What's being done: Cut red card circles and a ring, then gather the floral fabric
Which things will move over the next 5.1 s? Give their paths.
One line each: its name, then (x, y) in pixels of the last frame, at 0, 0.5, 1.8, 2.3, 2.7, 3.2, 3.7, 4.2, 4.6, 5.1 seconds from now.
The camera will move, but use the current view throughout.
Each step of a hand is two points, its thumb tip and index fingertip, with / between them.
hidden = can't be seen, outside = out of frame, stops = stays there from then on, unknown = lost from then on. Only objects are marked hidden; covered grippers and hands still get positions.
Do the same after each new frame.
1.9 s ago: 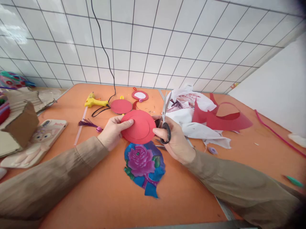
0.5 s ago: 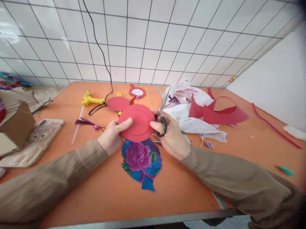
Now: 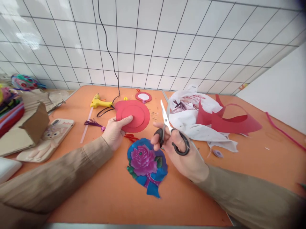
red card circle with inner cut: (133, 116) (130, 113) (149, 146) (153, 149) (147, 133) (141, 129) (144, 121) (143, 121) (146, 125) (129, 109)
black-handled scissors: (167, 125) (150, 135) hidden hidden hidden (149, 158) (153, 141) (151, 143) (153, 151) (154, 136)
left hand: (136, 116)/(133, 111) (131, 112)/(131, 107) (150, 140)/(149, 141) (149, 142)/(149, 144) (145, 130)/(145, 130) (138, 126)/(139, 127) (144, 121)/(145, 118) (142, 119)/(144, 117) (145, 123)/(146, 123) (130, 108)/(128, 103)
right hand: (173, 129)/(157, 127) (156, 141)/(143, 141) (146, 178)/(134, 172) unknown

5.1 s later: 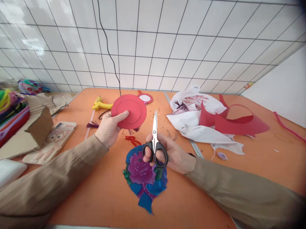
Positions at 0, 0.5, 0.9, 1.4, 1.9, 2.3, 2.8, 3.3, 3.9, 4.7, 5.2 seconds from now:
red card circle with inner cut: (129, 111) (131, 112) (133, 116) (138, 121) (138, 122) (138, 122) (137, 122) (138, 122) (138, 121) stops
black-handled scissors: (155, 139) (151, 144) (154, 138) (155, 135) (156, 134) (157, 134) (156, 133) (156, 133) (156, 133) (155, 135) (154, 135)
left hand: (131, 111)/(129, 106) (132, 111)/(130, 105) (133, 115)/(133, 109) (139, 123)/(139, 115) (140, 124)/(139, 119) (140, 125)/(140, 118) (139, 125)/(139, 120) (140, 125)/(141, 119) (139, 124)/(140, 118) (135, 116)/(133, 119) (134, 116)/(133, 118)
right hand: (157, 154)/(148, 142) (160, 150)/(149, 154) (161, 145)/(149, 147) (157, 144)/(147, 140) (159, 144)/(150, 140) (159, 143)/(151, 141) (159, 144)/(151, 141) (159, 143)/(151, 141) (159, 144)/(151, 141) (157, 146)/(150, 143) (157, 146)/(150, 144)

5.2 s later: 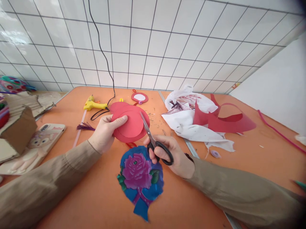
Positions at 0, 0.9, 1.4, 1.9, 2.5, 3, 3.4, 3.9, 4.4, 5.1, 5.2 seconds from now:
left hand: (129, 117)/(128, 119) (128, 117)/(127, 119) (129, 116)/(128, 118) (133, 121)/(133, 120) (133, 122)/(133, 120) (132, 121)/(132, 119) (131, 120)/(131, 118) (135, 125)/(136, 121) (133, 123)/(134, 121) (132, 121)/(133, 118) (132, 121)/(132, 117)

